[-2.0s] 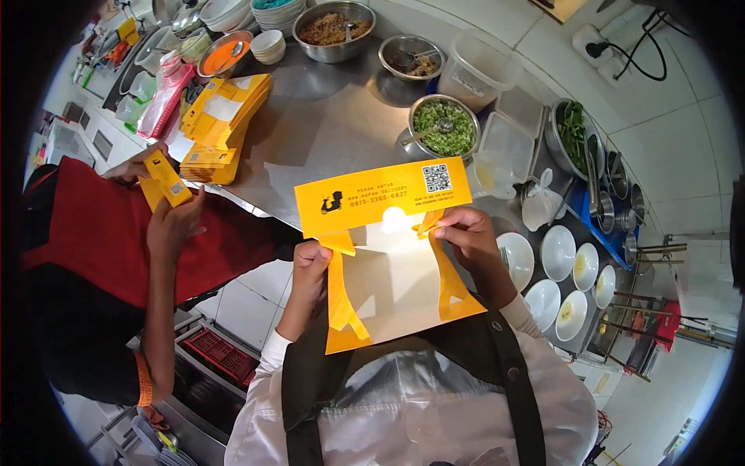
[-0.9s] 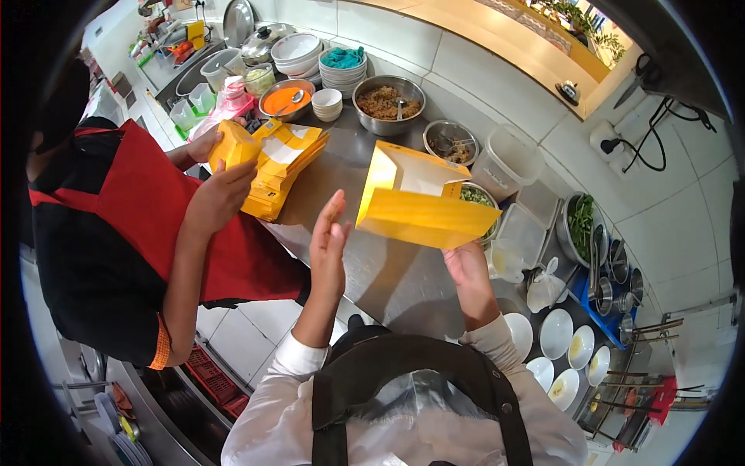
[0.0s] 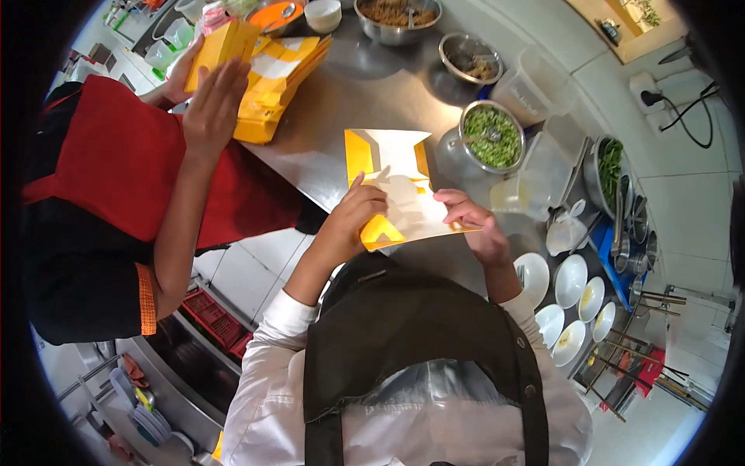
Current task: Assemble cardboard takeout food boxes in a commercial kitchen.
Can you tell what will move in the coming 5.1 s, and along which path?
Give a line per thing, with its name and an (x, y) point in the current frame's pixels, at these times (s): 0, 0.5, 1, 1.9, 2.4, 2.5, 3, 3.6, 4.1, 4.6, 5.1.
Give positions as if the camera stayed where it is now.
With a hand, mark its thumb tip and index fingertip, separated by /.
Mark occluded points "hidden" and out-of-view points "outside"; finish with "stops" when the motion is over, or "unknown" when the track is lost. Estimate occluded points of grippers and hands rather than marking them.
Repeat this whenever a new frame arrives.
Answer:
yellow cardboard takeout box: (398, 192) (381, 213) (388, 215) (403, 215) (388, 196) (389, 194) (410, 213) (401, 194) (403, 194) (392, 205) (394, 216)
left hand: (382, 234)/(387, 213) (352, 265)/(342, 229) (365, 278)/(376, 249) (390, 245)/(389, 234) (374, 231)/(361, 214) (384, 237)/(375, 217) (380, 230)/(380, 219) (351, 195)/(353, 190) (374, 223)/(359, 186) (369, 227)/(359, 191) (369, 236)/(373, 208)
right hand: (491, 223)/(447, 217) (414, 278)/(407, 258) (433, 268)/(421, 257) (445, 222)/(443, 202) (393, 237)/(393, 233) (389, 233)/(388, 231) (386, 230)/(380, 223) (421, 212)/(416, 203) (384, 214)/(384, 210) (372, 218)/(377, 222) (374, 230)/(371, 228)

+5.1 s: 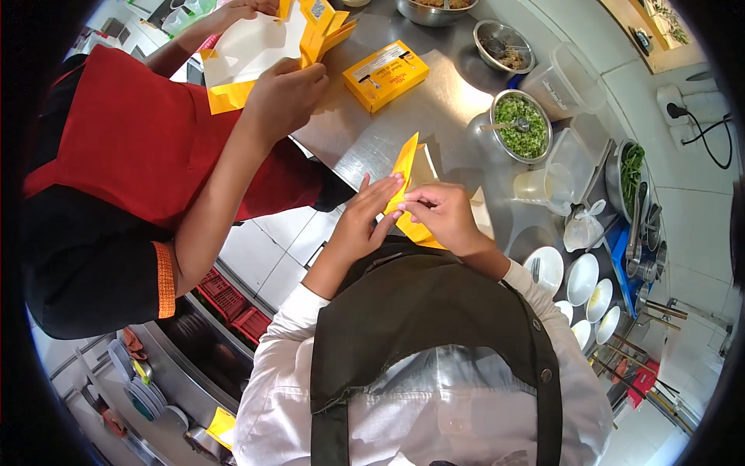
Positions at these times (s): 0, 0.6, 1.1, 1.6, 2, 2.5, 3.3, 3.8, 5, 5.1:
yellow cardboard takeout box: (425, 192) (438, 210) (437, 208) (461, 193) (465, 188) (446, 175) (444, 176) (447, 172) (448, 176) (441, 179)
left hand: (396, 211)/(404, 183) (402, 219)/(415, 205) (407, 221)/(417, 208) (361, 197)/(357, 178) (428, 174)/(429, 134) (427, 206)/(405, 161) (396, 199)/(408, 167) (428, 203)/(431, 156) (423, 199)/(420, 156) (417, 177)/(406, 154)
right hand: (403, 205)/(401, 203) (418, 217)/(416, 212) (426, 218)/(424, 217) (503, 204)/(529, 185) (482, 212)/(508, 195) (465, 182)/(486, 145) (480, 171)/(458, 132) (464, 175)/(468, 141) (476, 171)/(489, 158) (474, 173)/(479, 165)

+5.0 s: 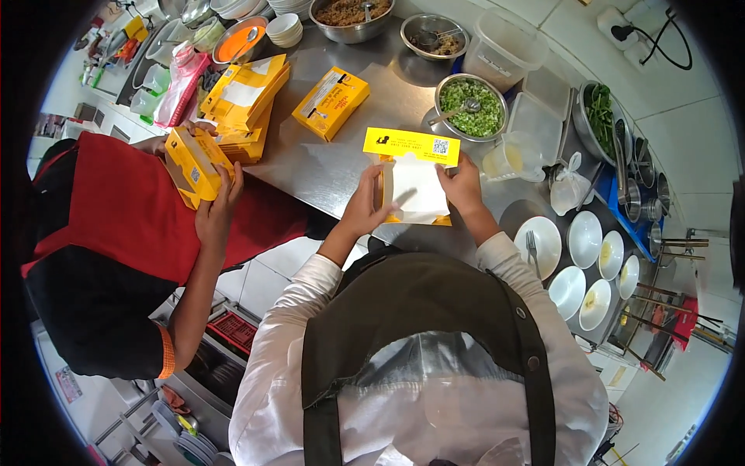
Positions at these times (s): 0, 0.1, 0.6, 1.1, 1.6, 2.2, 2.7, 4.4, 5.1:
yellow cardboard takeout box: (413, 178) (409, 183) (405, 193) (403, 216) (398, 222) (385, 225) (375, 200) (355, 186) (329, 116)
left hand: (396, 207)/(381, 167) (385, 188)/(369, 170) (373, 180)/(369, 161) (371, 207)/(378, 186) (375, 253)/(372, 205) (380, 225)/(370, 191) (370, 187)/(360, 184) (366, 197)/(371, 180) (286, 125)/(301, 118)
right hand: (439, 165)/(448, 149) (439, 168)/(443, 159) (443, 183)/(441, 172) (449, 204)/(438, 188) (439, 210)/(434, 191) (436, 227)/(431, 196) (414, 225)/(418, 187) (392, 209)/(390, 178) (370, 143)/(384, 113)

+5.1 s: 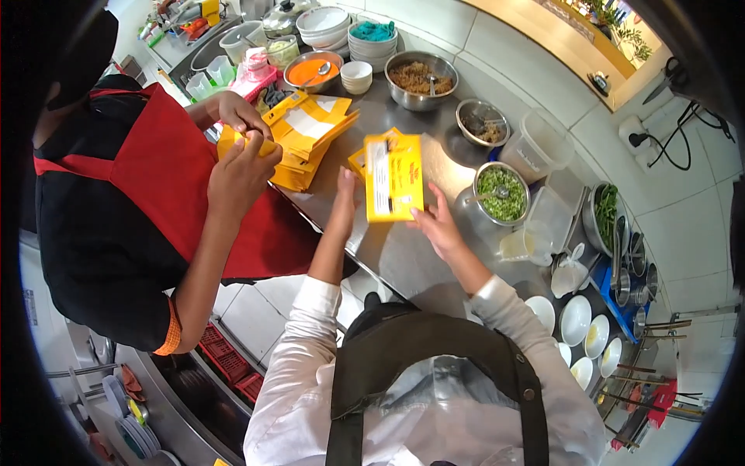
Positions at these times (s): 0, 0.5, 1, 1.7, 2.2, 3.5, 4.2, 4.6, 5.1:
yellow cardboard takeout box: (393, 177) (389, 145) (399, 163) (388, 198) stops
yellow cardboard takeout box: (361, 157) (361, 157) (394, 196) (397, 181) stops
left hand: (345, 171)/(354, 170) (371, 149)/(351, 142) (381, 178)/(375, 184) (323, 323)/(326, 320) outside outside (211, 462)/outside (206, 441)/(229, 452) (197, 443)/(206, 454)
right hand: (414, 209)/(428, 186) (399, 169)/(421, 171) (406, 165)/(420, 158) (338, 264)/(332, 255) (213, 443)/(212, 442) (186, 438)/(186, 437) (190, 446)/(189, 446) (188, 442)/(189, 441) (179, 433)/(181, 435)

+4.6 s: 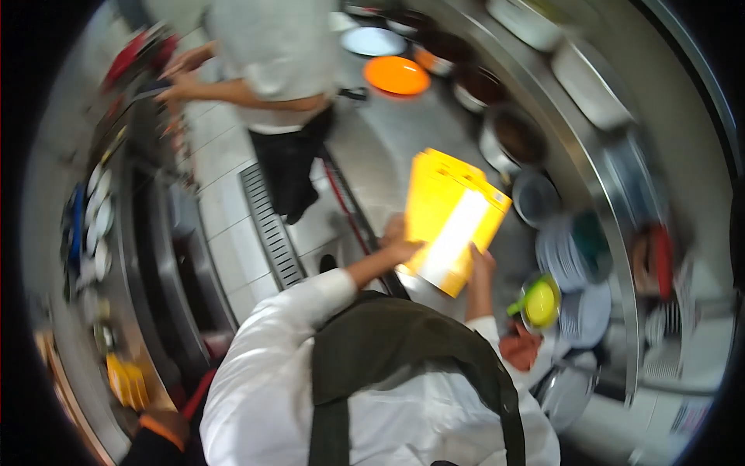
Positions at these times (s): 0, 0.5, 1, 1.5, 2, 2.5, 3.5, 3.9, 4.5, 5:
stack of flat yellow box blanks: (431, 186) (445, 204) (445, 209) (438, 182) stops
small bunch of flat yellow box blanks: (459, 236) (464, 253) (513, 269) (455, 271) (451, 275) (449, 295) (477, 272) (476, 272) (461, 287) (461, 282)
left hand: (424, 247)/(404, 220) (424, 252)/(426, 230) (425, 283)/(443, 260) (402, 226)/(423, 210) (403, 260)/(409, 243) (407, 289)/(397, 278) (452, 270)/(458, 248) (448, 275)/(451, 263) (450, 281)/(449, 274) (449, 275)/(446, 267)
right hand: (471, 244)/(471, 243) (476, 261)/(479, 256) (512, 296)/(521, 286) (470, 288)/(480, 278) (465, 284)/(477, 278) (456, 312)/(475, 310) (479, 298)/(491, 289) (478, 300)/(487, 293) (436, 341)/(449, 318) (436, 332)/(448, 314)

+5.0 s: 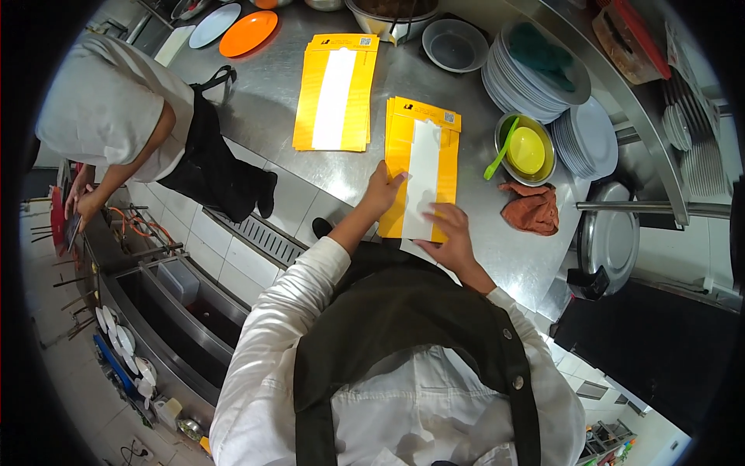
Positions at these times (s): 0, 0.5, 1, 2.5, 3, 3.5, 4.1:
small bunch of flat yellow box blanks: (419, 171) (396, 159) (386, 169) (414, 176) (421, 172) (423, 163) (420, 158)
left hand: (404, 171)/(397, 165) (373, 177)/(374, 167) (364, 187)/(368, 168) (402, 185)/(394, 175) (401, 191)/(386, 165) (397, 227)/(400, 219) (401, 215)/(400, 211)
right hand: (424, 239)/(423, 214) (442, 190)/(458, 153) (440, 179)/(451, 150) (437, 213)/(459, 189) (417, 239)/(414, 220) (421, 220)/(416, 219) (438, 224)/(433, 213)

